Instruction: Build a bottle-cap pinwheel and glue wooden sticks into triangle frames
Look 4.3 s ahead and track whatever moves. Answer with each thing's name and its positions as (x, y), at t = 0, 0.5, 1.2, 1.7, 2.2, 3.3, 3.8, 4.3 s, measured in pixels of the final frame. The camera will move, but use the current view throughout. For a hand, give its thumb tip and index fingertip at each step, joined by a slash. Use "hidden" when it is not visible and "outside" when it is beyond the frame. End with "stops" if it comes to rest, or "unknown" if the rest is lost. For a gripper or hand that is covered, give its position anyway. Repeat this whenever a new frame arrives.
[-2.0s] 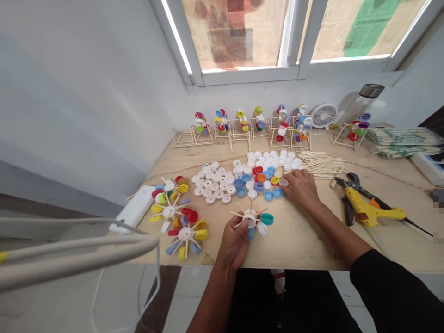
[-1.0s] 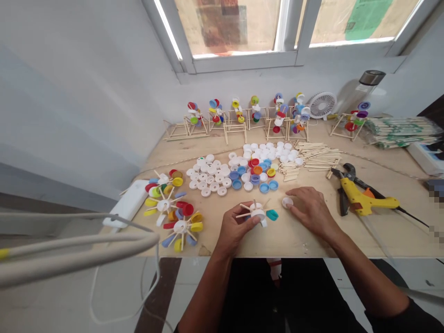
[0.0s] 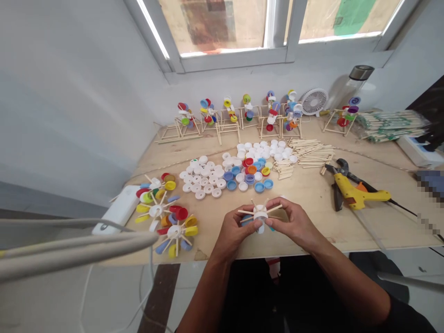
bottle-cap pinwheel with wooden spokes: (260, 213) (250, 210) (246, 209) (243, 208) stops
yellow hot glue gun: (351, 192) (350, 192) (358, 188) (291, 223) (284, 222) (283, 217) (285, 215) (289, 211)
left hand: (262, 223)/(259, 212) (250, 217)/(247, 208) (248, 214)/(243, 206) (247, 214)/(241, 208) (248, 216)/(240, 204) stops
right hand: (264, 220)/(264, 210) (358, 196)/(352, 186) (352, 199)/(350, 188) (287, 232)/(288, 231) (278, 229)/(285, 232) (278, 224)/(286, 230) (280, 222)/(287, 227) (285, 217)/(290, 221)

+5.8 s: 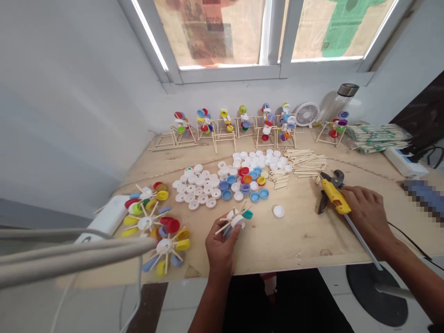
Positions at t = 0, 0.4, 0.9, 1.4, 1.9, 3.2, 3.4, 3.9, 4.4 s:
bottle-cap pinwheel with wooden spokes: (234, 217) (235, 218) (234, 218) (236, 219) (240, 220) (240, 221) (241, 221) (248, 225) (248, 224)
yellow hot glue gun: (335, 196) (339, 199) (341, 203) stops
white bottle cap: (279, 211) (279, 211) (279, 211) (279, 210) (257, 207) (255, 215) (255, 214) (264, 225) hidden
left hand: (239, 225)/(231, 219) (238, 225)/(231, 221) (238, 225)/(231, 220) (240, 227)/(233, 218) (242, 229)/(238, 221) (242, 230)/(238, 219) (242, 230)/(238, 219) (251, 233)/(245, 219) (249, 235)/(244, 226)
right hand: (343, 203)/(340, 194) (348, 208)/(343, 196) (316, 216)/(311, 201) (280, 214)/(279, 208) (259, 208)/(254, 206) (259, 220)/(252, 212) (258, 221)/(253, 213) (260, 222)/(253, 210) (253, 229)/(250, 221)

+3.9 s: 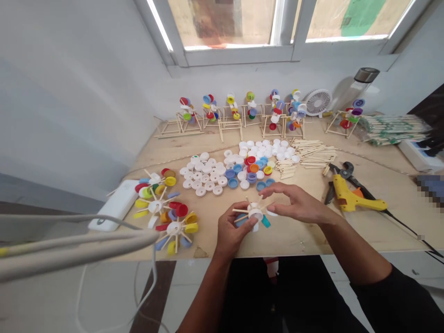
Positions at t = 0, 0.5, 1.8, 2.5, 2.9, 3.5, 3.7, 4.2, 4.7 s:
bottle-cap pinwheel with wooden spokes: (255, 212) (254, 211) (244, 201) (261, 211) (261, 207) (249, 204) (247, 201) (244, 200) (244, 204)
yellow hot glue gun: (348, 195) (348, 195) (348, 195) (348, 195) (348, 195) (348, 195) (343, 194) (343, 193) (310, 220)
white bottle cap: (271, 212) hidden (260, 202) hidden hidden (264, 213) (262, 210) (258, 207) (257, 206)
blue bottle cap: (270, 183) (270, 183) (270, 200) hidden hidden (273, 200) stops
left hand: (257, 219)/(251, 207) (256, 221)/(250, 213) (245, 206)/(238, 203) (262, 219)/(256, 209) (261, 216)/(255, 206) (247, 208)/(243, 200) (245, 205)/(243, 198) (246, 204)/(241, 197) (248, 211)/(238, 203)
right hand: (267, 209)/(260, 198) (259, 216)/(257, 208) (271, 205)/(269, 199) (267, 215)/(264, 209) (266, 212)/(266, 208) (323, 198)/(318, 190) (359, 204)/(353, 192) (360, 206)/(350, 190) (304, 225)/(302, 225)

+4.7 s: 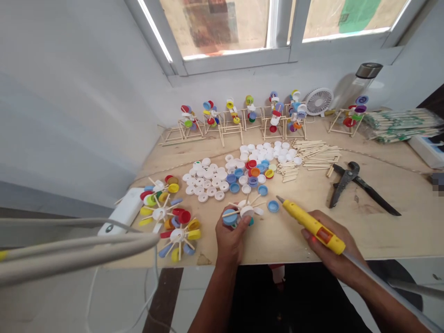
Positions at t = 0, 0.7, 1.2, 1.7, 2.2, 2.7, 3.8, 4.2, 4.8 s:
yellow hot glue gun: (313, 226) (291, 227) (291, 226) (293, 223) (293, 223) (289, 227) (348, 197) (347, 198) (349, 202)
right hand: (306, 231)/(304, 231) (283, 233)/(294, 240) (283, 231)/(296, 240) (284, 229)/(296, 239) (284, 228)/(295, 237) (282, 232)/(295, 242) (357, 204)/(351, 198) (360, 209)/(352, 193) (274, 211)/(272, 201)

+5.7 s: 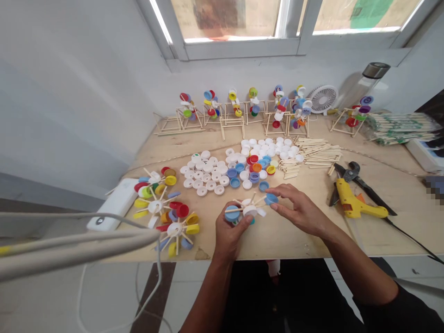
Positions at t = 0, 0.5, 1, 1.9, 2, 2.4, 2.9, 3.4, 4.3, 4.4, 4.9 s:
bottle-cap pinwheel with wooden spokes: (249, 207) (250, 207) (250, 208) (262, 216) (263, 215) (259, 212) (247, 206) (242, 205) (250, 200) stops
white bottle cap: (261, 212) (262, 212) (262, 214) (269, 231) (269, 230) (260, 229) (251, 220) (249, 219) (256, 212) stops
blue bottle cap: (271, 198) (268, 204) (267, 205) (271, 220) (271, 222) (273, 229) (262, 214) (260, 212) (267, 206) stops
left hand: (251, 216)/(242, 208) (253, 218)/(244, 210) (253, 217)/(244, 211) (266, 230)/(257, 199) (265, 229)/(254, 198) (259, 223)/(257, 209) (246, 210)/(243, 204) (242, 208)/(240, 202) (250, 206)/(245, 199) stops
right hand: (271, 207)/(262, 192) (268, 212)/(258, 198) (268, 213)/(258, 198) (265, 223)/(263, 212) (265, 222)/(264, 212) (261, 218)/(261, 210) (270, 192)/(269, 184) (269, 189)/(267, 180) (361, 210)/(353, 195) stops

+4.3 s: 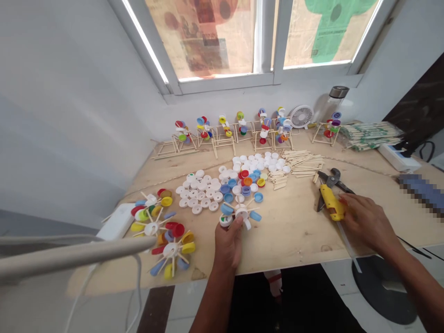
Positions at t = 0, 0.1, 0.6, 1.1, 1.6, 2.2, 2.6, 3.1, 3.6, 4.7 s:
bottle-cap pinwheel with wooden spokes: (241, 212) (241, 213) (240, 213) (240, 216) (240, 215) (241, 216) (241, 215) (240, 215) (239, 217) (232, 216)
yellow hot glue gun: (332, 202) (330, 202) (334, 200) (288, 223) (283, 224) (280, 224) (279, 223) (279, 225) hidden (329, 204)
blue bottle cap: (255, 216) (255, 215) (254, 214) (253, 214) (252, 212) (253, 212) (252, 212) (252, 212) (250, 213) (246, 214)
left hand: (241, 217)/(237, 212) (242, 218)/(237, 212) (243, 219)/(236, 215) (246, 220)/(238, 213) (248, 221)/(237, 213) (247, 221)/(237, 213) (247, 221)/(236, 213) (245, 223)/(235, 214) (242, 222)/(234, 216) (236, 221)/(229, 217)
right hand: (346, 211)/(337, 198) (346, 213)/(336, 198) (343, 210)/(337, 200) (286, 231)/(283, 224) (279, 232)/(282, 233) (276, 230)/(281, 232) (277, 229)/(282, 232) (276, 231)/(283, 236) unknown

